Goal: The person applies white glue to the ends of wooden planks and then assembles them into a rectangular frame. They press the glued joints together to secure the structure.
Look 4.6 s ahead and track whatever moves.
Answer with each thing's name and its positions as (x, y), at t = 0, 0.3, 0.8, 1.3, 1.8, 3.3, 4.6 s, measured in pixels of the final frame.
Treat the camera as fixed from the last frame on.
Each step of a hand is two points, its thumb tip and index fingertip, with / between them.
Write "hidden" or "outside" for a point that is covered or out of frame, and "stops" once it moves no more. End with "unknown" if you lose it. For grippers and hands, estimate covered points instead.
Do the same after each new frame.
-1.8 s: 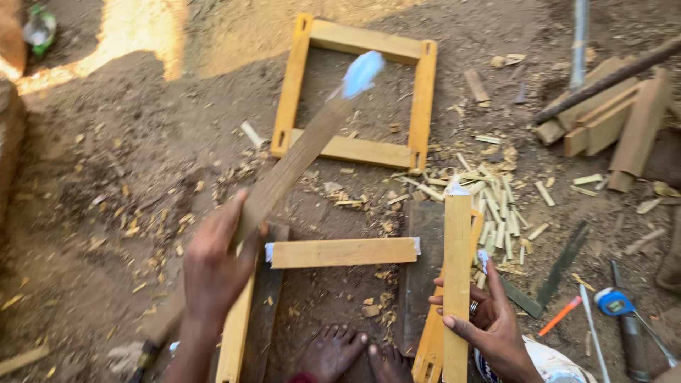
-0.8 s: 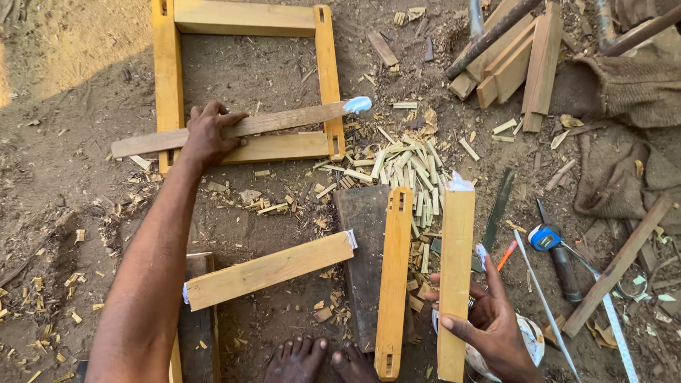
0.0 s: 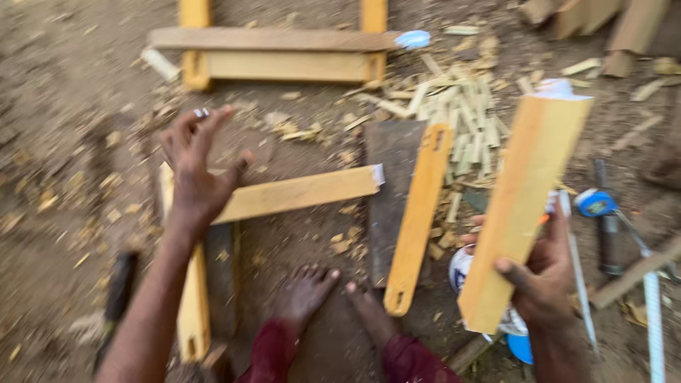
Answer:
wooden plank with glued tenons: (526, 207) (437, 220) (341, 278) (304, 283) (301, 291) (301, 310) (301, 310)
wooden plank with glued tenons: (289, 194) (289, 194) (289, 194) (289, 194) (289, 194) (289, 194) (340, 192)
pale mortised wooden post: (189, 271) (189, 271) (161, 297) (153, 301) (167, 291) (156, 321) (156, 321)
left hand: (255, 157)/(228, 115) (186, 284)/(147, 261) (170, 313)/(143, 292) (160, 324)/(135, 304) (176, 314)/(143, 294) (226, 266)/(181, 239) (323, 284)/(302, 218)
right hand: (497, 260)/(541, 187) (423, 279)/(483, 194) (372, 299)/(340, 250) (328, 284)/(277, 263) (326, 288)/(270, 274) (451, 350)/(382, 306) (349, 272)/(396, 199)

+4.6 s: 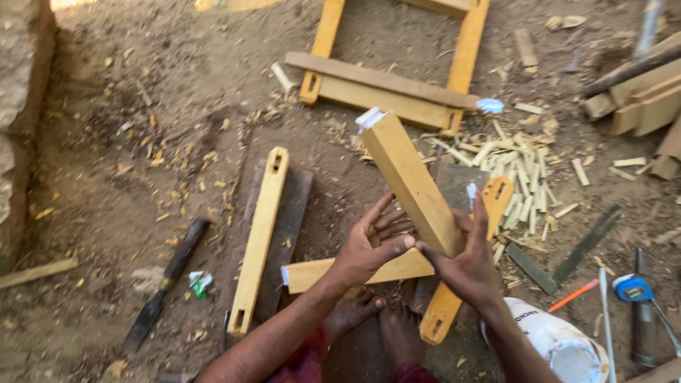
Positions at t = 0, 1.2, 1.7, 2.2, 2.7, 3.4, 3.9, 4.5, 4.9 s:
wooden plank with glued tenons: (413, 186) (357, 196) (354, 191) (353, 192) (353, 192) (354, 191) (356, 189) (364, 189) (367, 183)
pale mortised wooden post: (259, 242) (258, 245) (255, 248) (257, 248) (258, 246) (258, 243) (256, 245) (273, 240) (277, 238)
orange mortised wooden post: (465, 264) (465, 264) (465, 264) (465, 264) (465, 264) (465, 264) (465, 264) (479, 258) (470, 266)
left hand: (410, 240)/(393, 189) (282, 223)/(251, 181) (279, 232)/(258, 187) (279, 232)/(258, 189) (279, 229)/(261, 186) (281, 228)/(259, 185) (322, 208)/(326, 156) (314, 200)/(317, 167) (319, 198)/(316, 164)
right hand: (419, 248)/(481, 194) (384, 223)/(383, 171) (383, 214)/(370, 164) (386, 216)/(368, 169) (381, 217)/(364, 172) (380, 215)/(360, 166) (385, 211)/(366, 160) (475, 240)/(536, 226) (450, 279)/(502, 254)

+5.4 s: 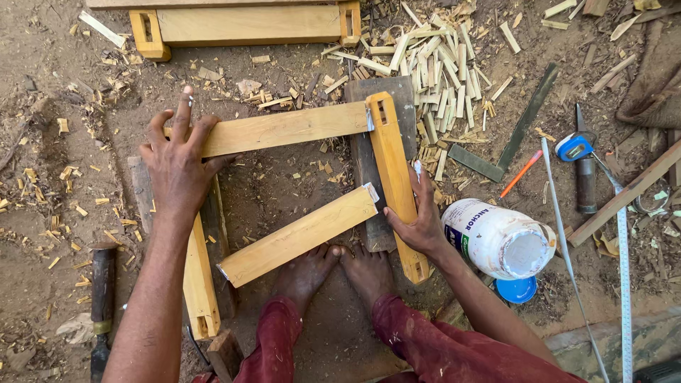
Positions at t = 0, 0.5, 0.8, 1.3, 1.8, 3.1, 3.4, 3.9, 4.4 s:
wooden plank with glued tenons: (300, 235) (300, 235) (300, 235) (305, 235) (293, 233) (239, 27) stops
pale mortised wooden post: (194, 236) (195, 236) (196, 237) (196, 230) (185, 236) (182, 239) stops
orange mortised wooden post: (398, 187) (392, 193) (389, 192) (393, 180) (393, 180) (381, 203) (378, 197) (386, 199) (384, 196)
left hand: (230, 162)/(214, 125) (231, 160)/(216, 123) (239, 162)/(219, 120) (231, 196)/(149, 142) (190, 207)/(126, 172) (206, 204)/(136, 152) (201, 198)/(133, 148) (295, 162)/(249, 88) (317, 156)/(298, 101)
right hand: (387, 211)/(424, 167) (380, 218)/(415, 174) (377, 220)/(410, 173) (334, 259)/(309, 231) (323, 230)/(299, 218) (363, 180)/(409, 127) (362, 177)/(405, 125) (368, 175)/(408, 115) (369, 173)/(404, 112)

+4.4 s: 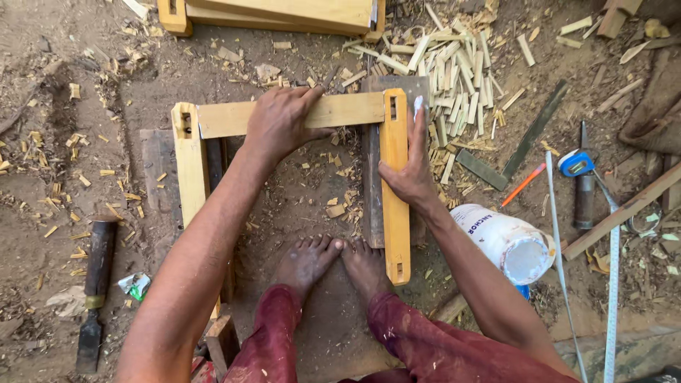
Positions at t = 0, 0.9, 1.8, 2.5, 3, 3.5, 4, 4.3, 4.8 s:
wooden plank with glued tenons: (282, 7) (282, 7) (282, 7) (282, 7) (282, 7) (282, 7) (282, 7) outside (325, 8)
pale mortised wooden post: (195, 204) (194, 214) (204, 207) (212, 206) (209, 211) (199, 205) (227, 214) stops
left hand: (334, 141)/(320, 84) (170, 135)/(132, 100) (202, 154)/(139, 89) (222, 157)/(152, 94) (197, 158)/(140, 90) (218, 159)/(130, 93) (154, 187)/(105, 165) (152, 181)/(114, 163) (107, 200)/(48, 188)
right hand: (383, 162)/(425, 104) (369, 143)/(413, 80) (377, 143)/(417, 82) (374, 138)/(407, 77) (344, 132)/(354, 72) (409, 92)/(468, 18) outside (291, 39)/outside (374, 42)/outside

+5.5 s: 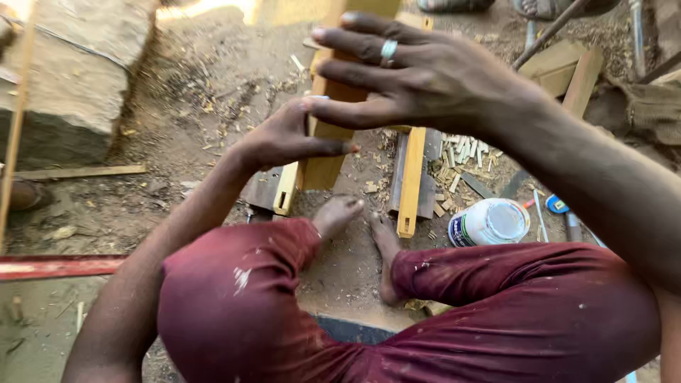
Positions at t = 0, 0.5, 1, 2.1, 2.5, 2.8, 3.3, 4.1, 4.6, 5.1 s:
wooden plank with glued tenons: (343, 96) outside (284, 14) (306, 122) (302, 121) (312, 116) (329, 120) (335, 141) stops
pale mortised wooden post: (287, 183) (287, 183) (284, 103) (282, 143) (283, 143) (285, 137) (273, 133) (275, 133) (276, 129) (272, 124)
orange mortised wooden post: (412, 179) (412, 179) (412, 179) (412, 179) (412, 179) (412, 179) (412, 179) (424, 139) (420, 134) (415, 129)
left hand: (351, 150)/(356, 105) (374, 78)/(363, 54) (262, 113)/(236, 88) (264, 167)/(236, 124) (265, 170)/(241, 122) (290, 173)/(287, 121) (285, 172)/(302, 150) (289, 175)/(304, 151) (287, 175)/(307, 142) (290, 173)/(308, 141)
right hand: (379, 92)/(312, 107) (330, 43)/outside (352, 114)/(353, 35) (332, 172)/(322, 141) (328, 171)/(315, 141) (330, 168)/(318, 133) (342, 154)/(345, 118) (404, 156)/(437, 143) (401, 155)/(429, 143) (402, 152)/(432, 137)

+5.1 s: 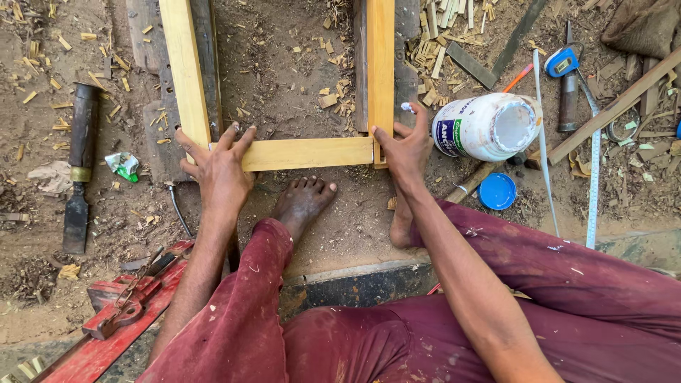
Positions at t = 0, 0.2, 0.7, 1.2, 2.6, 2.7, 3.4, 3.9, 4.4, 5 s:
wooden plank with glued tenons: (296, 153) (297, 154) (297, 148) (296, 146) (279, 139) (277, 139) (271, 161) (274, 155) (299, 145) (305, 130)
pale mortised wooden post: (183, 59) (184, 60) (188, 49) (183, 49) (165, 45) (165, 51) (173, 71) (174, 70) (190, 52) (194, 37)
orange mortised wooden post: (381, 64) (381, 66) (381, 65) (380, 70) (368, 43) (360, 39) (363, 56) (363, 56) (391, 49) (394, 28)
left hand: (241, 177)/(251, 131) (242, 178)/(252, 131) (270, 173)/(204, 101) (267, 171)/(245, 136) (197, 44)/outside (156, 45)/(108, 10) (167, 195)/(112, 143) (161, 193)/(117, 141) (227, 186)/(181, 93) (220, 167)/(215, 94)
right hand: (377, 129)/(411, 102) (376, 128)/(412, 102) (394, 147)/(407, 139) (387, 153)/(399, 150) (352, 64)/(398, 21) (344, 64)/(391, 12) (264, 187)/(231, 141) (263, 182)/(227, 133) (365, 78)/(415, 7) (378, 61)/outside

